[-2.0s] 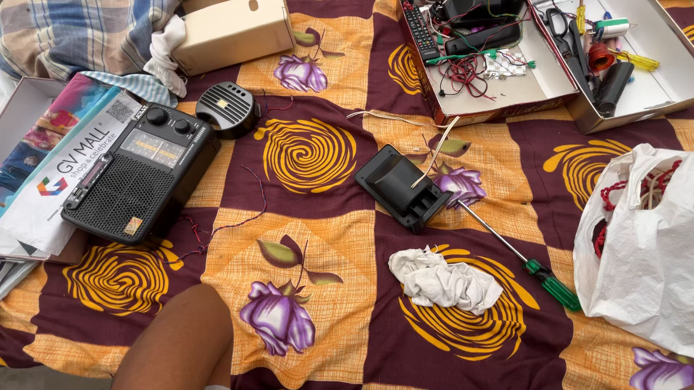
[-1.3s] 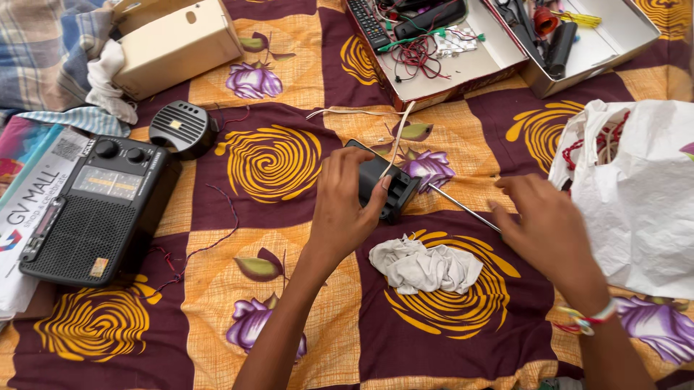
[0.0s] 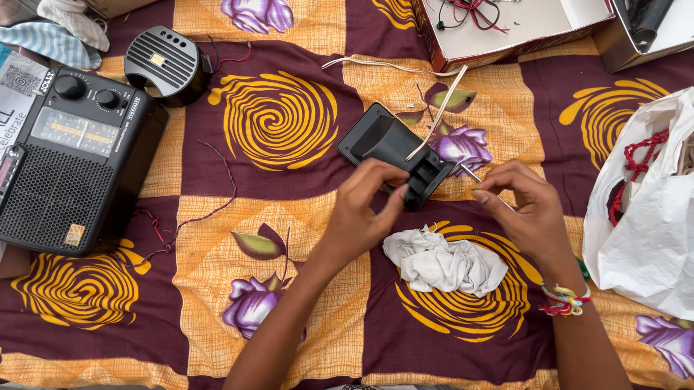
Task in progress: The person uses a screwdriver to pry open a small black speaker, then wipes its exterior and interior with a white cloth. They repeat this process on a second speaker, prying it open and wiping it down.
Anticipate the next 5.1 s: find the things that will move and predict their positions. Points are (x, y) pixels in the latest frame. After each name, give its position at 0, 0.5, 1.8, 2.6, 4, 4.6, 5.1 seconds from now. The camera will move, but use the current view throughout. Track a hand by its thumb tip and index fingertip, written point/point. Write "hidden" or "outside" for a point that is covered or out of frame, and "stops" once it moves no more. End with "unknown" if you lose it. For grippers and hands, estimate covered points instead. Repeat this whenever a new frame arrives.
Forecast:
small black speaker with white wire: (395, 152) (395, 152) (395, 152) (395, 152) (407, 161) stops
green-handled screwdriver: (507, 206) (507, 206) (472, 288) (482, 289) (465, 307) (458, 295) (462, 292)
left hand: (404, 190)/(403, 173) (428, 217)/(431, 214) (393, 194)/(398, 196) (398, 203)/(397, 207) (409, 170)/(367, 120) (412, 175)/(372, 113) (414, 176)/(376, 116)
right hand: (478, 195)/(481, 187) (436, 223)/(440, 214) (443, 256)/(437, 237) (451, 258)/(437, 241) (435, 254)/(431, 248) (427, 242)/(423, 238) (422, 236)/(423, 237)

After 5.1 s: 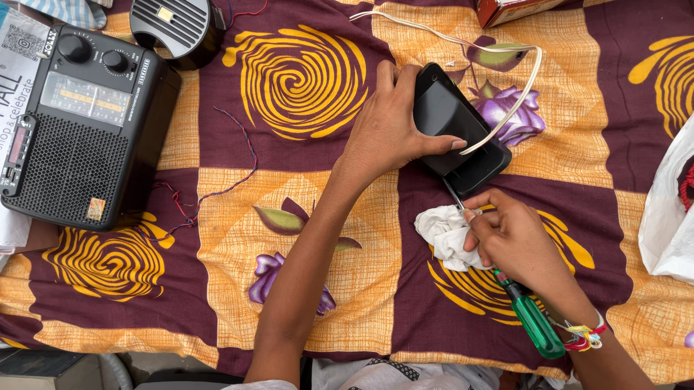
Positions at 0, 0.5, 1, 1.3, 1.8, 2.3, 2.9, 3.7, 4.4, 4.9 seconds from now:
small black speaker with white wire: (453, 128) (450, 131) (453, 131) (451, 130) (449, 129) (449, 127) (448, 125) (445, 126) (425, 135) (425, 135)
green-handled screwdriver: (499, 271) (520, 272) (524, 266) (532, 255) (535, 251) (534, 250) (533, 251) (538, 233) (560, 242) (519, 206)
left hand: (461, 149)/(420, 72) (460, 150)/(417, 73) (460, 149)/(418, 74) (458, 148)/(414, 71) (456, 145)/(414, 70) (456, 144)/(414, 75) (457, 143)/(416, 70) (458, 143)/(418, 69) (552, 273)/(575, 245) (480, 161)/(481, 124)
right hand: (464, 215)/(463, 214) (470, 207)/(479, 200) (471, 207)/(482, 210) (475, 207)/(477, 205) (482, 207)/(481, 205) (476, 202)/(482, 206) (477, 202)/(485, 205) (469, 193)/(475, 182) (499, 199)/(498, 178) (534, 221)/(577, 203)

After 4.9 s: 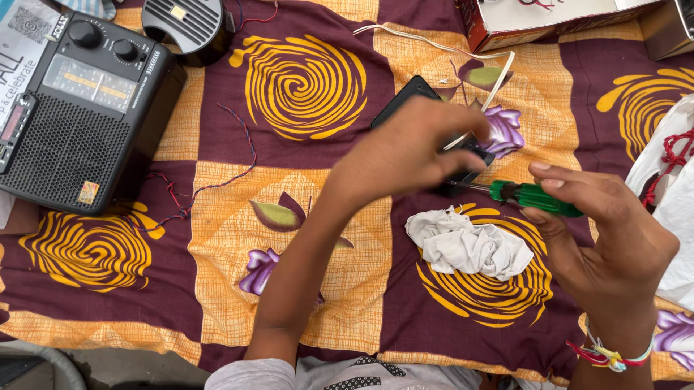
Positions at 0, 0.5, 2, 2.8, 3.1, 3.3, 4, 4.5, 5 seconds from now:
small black speaker with white wire: (425, 119) (440, 138) (439, 136) (439, 135) (438, 134) (440, 134) stops
green-handled screwdriver: (507, 192) (489, 217) (498, 199) (513, 187) (512, 184) (511, 190) (489, 208) (497, 210) (503, 223)
left hand: (472, 158)/(474, 126) (443, 144)/(408, 77) (442, 141)/(410, 78) (442, 139)/(411, 78) (442, 140)/(411, 78) (443, 140)/(412, 77) (443, 141)/(410, 77) (445, 145)/(411, 72) (448, 145)/(413, 68)
right hand: (520, 205)/(555, 185) (502, 246)/(519, 217) (511, 201)/(532, 182) (537, 190)/(566, 174) (547, 197)/(573, 164) (533, 192)/(568, 169) (484, 230)/(510, 210) (511, 248)/(542, 225) (545, 262)/(562, 248)

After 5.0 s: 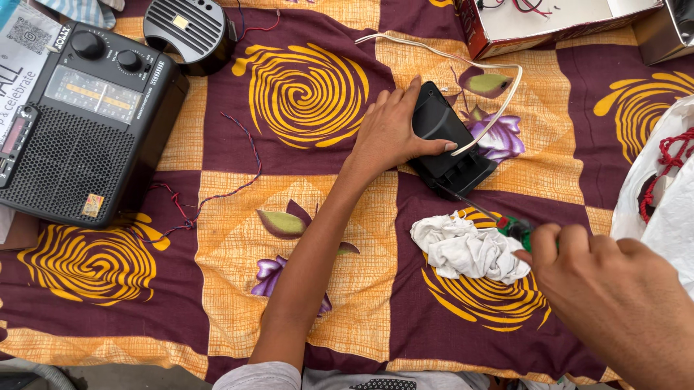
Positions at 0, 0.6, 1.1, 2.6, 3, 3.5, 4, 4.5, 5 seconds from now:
small black speaker with white wire: (448, 141) (447, 143) (447, 143) (381, 112) (339, 129) (343, 131) (431, 185) (456, 201) (406, 137)
green-handled screwdriver: (507, 225) (490, 233) (478, 237) (496, 231) (456, 223) (447, 303) (532, 278) (519, 308) (479, 261)
white cloth: (468, 249) (468, 249) (468, 249) (450, 231) (575, 153) stops
left hand: (450, 151)/(413, 76) (451, 156)/(421, 81) (451, 159)/(423, 77) (370, 96)/(357, 78) (323, 112)/(311, 91) (329, 119)/(320, 96) (429, 179)/(409, 132) (443, 201)/(436, 167) (404, 152)/(393, 130)
right hand: (551, 263)/(567, 249) (534, 267)/(533, 257) (478, 256)/(503, 268) (478, 247)/(503, 241) (468, 249)/(486, 232) (473, 310)/(467, 294) (549, 330)/(564, 301) (547, 353)/(558, 337) (494, 299)/(496, 270)

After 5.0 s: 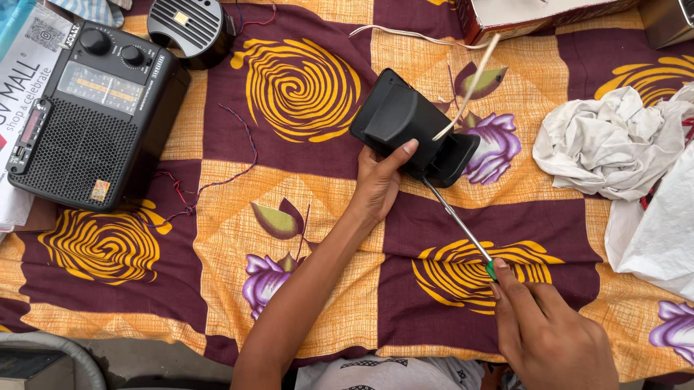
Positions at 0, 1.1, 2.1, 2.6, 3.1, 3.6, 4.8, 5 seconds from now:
green-handled screwdriver: (486, 258) (475, 233) (470, 242) (485, 236) (466, 234) (466, 233) (486, 95) (486, 95)
white cloth: (605, 143) (605, 143) (605, 143) (605, 143) (605, 143) (605, 143) (573, 137) (558, 142)
left hand: (409, 143)/(400, 121) (419, 152)/(415, 133) (424, 153)/(418, 136) (430, 156)/(427, 141) (431, 158)/(426, 141) (431, 158)/(426, 139) (400, 127)/(407, 117) (406, 141)/(411, 122)
right hand: (501, 298)/(503, 267) (487, 264)/(490, 234) (491, 251)/(479, 251) (493, 270)/(495, 237) (468, 254)/(474, 234) (471, 241)/(464, 254) (576, 127)/(592, 127) (569, 113)/(569, 103)

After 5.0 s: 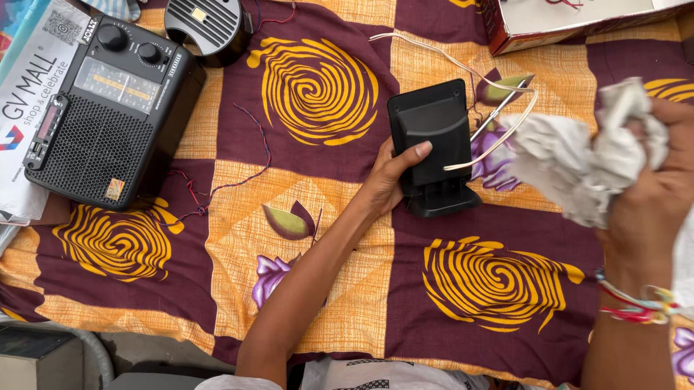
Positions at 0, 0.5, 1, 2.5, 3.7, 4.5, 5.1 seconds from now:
small black speaker with white wire: (434, 146) (442, 155) (441, 185) (463, 145) (455, 144) (447, 179) (446, 170)
white cloth: (586, 154) (473, 144) (431, 147) (517, 199) (588, 197) (503, 125) outside
left hand: (425, 149)/(430, 129) (445, 177)/(444, 142) (426, 170)/(441, 140) (468, 168)/(458, 129) (452, 153)/(449, 121) (449, 172)/(459, 131) (423, 145)/(441, 102)
right hand: (601, 129)/(602, 118) (486, 140)/(468, 118) (437, 171)/(434, 132) (461, 219)/(474, 205) (583, 175)/(561, 172) (500, 155)/(504, 132) outside

